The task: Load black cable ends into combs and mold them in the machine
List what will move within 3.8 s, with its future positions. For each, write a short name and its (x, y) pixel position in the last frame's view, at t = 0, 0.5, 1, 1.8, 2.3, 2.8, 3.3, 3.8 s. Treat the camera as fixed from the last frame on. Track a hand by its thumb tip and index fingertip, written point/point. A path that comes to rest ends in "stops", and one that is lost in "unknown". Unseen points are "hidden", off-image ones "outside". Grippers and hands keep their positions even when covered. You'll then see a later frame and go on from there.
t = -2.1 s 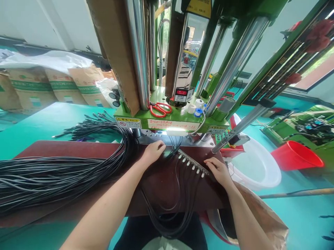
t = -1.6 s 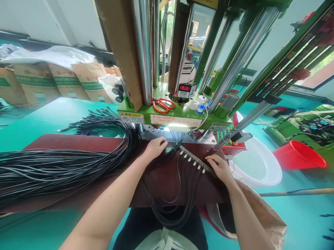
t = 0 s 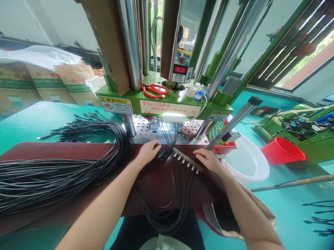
metal comb bar: (165, 125) (165, 125) (165, 125) (169, 123) (169, 124) (170, 126) (176, 132) (186, 143)
small bunch of black cables with molded ends: (167, 150) (167, 150) (167, 150) (171, 146) (169, 140) (177, 156) (108, 197) (66, 133)
left hand: (160, 146)/(160, 149) (160, 145)/(160, 149) (160, 146)/(159, 149) (172, 133)/(171, 131) (171, 128)/(172, 124) (182, 138)/(185, 142) (121, 156)/(121, 170) (75, 124)/(77, 125)

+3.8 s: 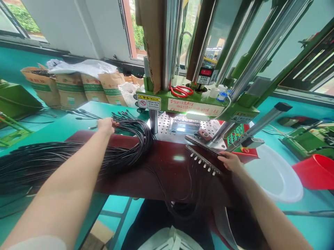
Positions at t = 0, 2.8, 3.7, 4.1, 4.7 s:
metal comb loaded with cable plugs: (204, 160) (187, 127) (186, 127) (187, 127) hidden
small looped bunch of black cables: (185, 212) (185, 150) stops
left hand: (116, 119)/(118, 120) (179, 127)/(177, 124) (182, 127)/(181, 127) (182, 125)/(183, 125) (185, 126)/(187, 126)

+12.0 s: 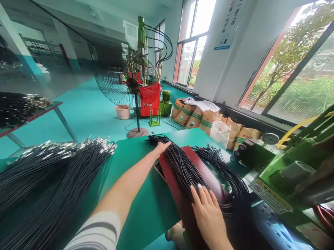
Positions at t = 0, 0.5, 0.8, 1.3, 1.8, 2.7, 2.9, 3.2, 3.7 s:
large bundle of black cables with molded ends: (188, 174) (198, 175) (197, 187) stops
bundle of black cables with metal plugs: (57, 191) (57, 191) (57, 191) (57, 191) outside outside outside outside outside
left hand: (171, 141)/(166, 143) (192, 143)/(183, 140) (177, 160)/(174, 152) outside outside outside outside outside outside
right hand: (197, 201)/(192, 186) (196, 207)/(190, 193) (177, 229)/(168, 218) (173, 228)/(167, 217) (172, 233)/(169, 217) (173, 232)/(168, 219) (173, 232)/(168, 220) (173, 232)/(169, 221) (165, 236)/(161, 228)

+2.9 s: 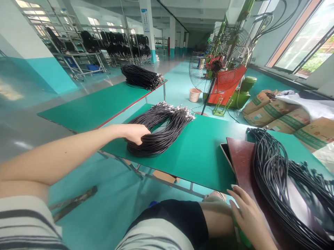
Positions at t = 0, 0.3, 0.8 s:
bundle of black cables with metal plugs: (151, 137) (149, 125) (154, 100)
left hand: (139, 141)/(144, 141) (139, 130)/(142, 129) (148, 102)/(145, 101)

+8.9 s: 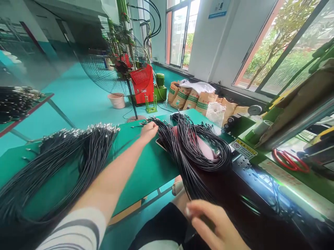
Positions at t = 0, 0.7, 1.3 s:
single black cable: (149, 129) (125, 181) (141, 199)
left hand: (157, 128)/(155, 128) (144, 184)/(144, 170) (125, 188)/(126, 191)

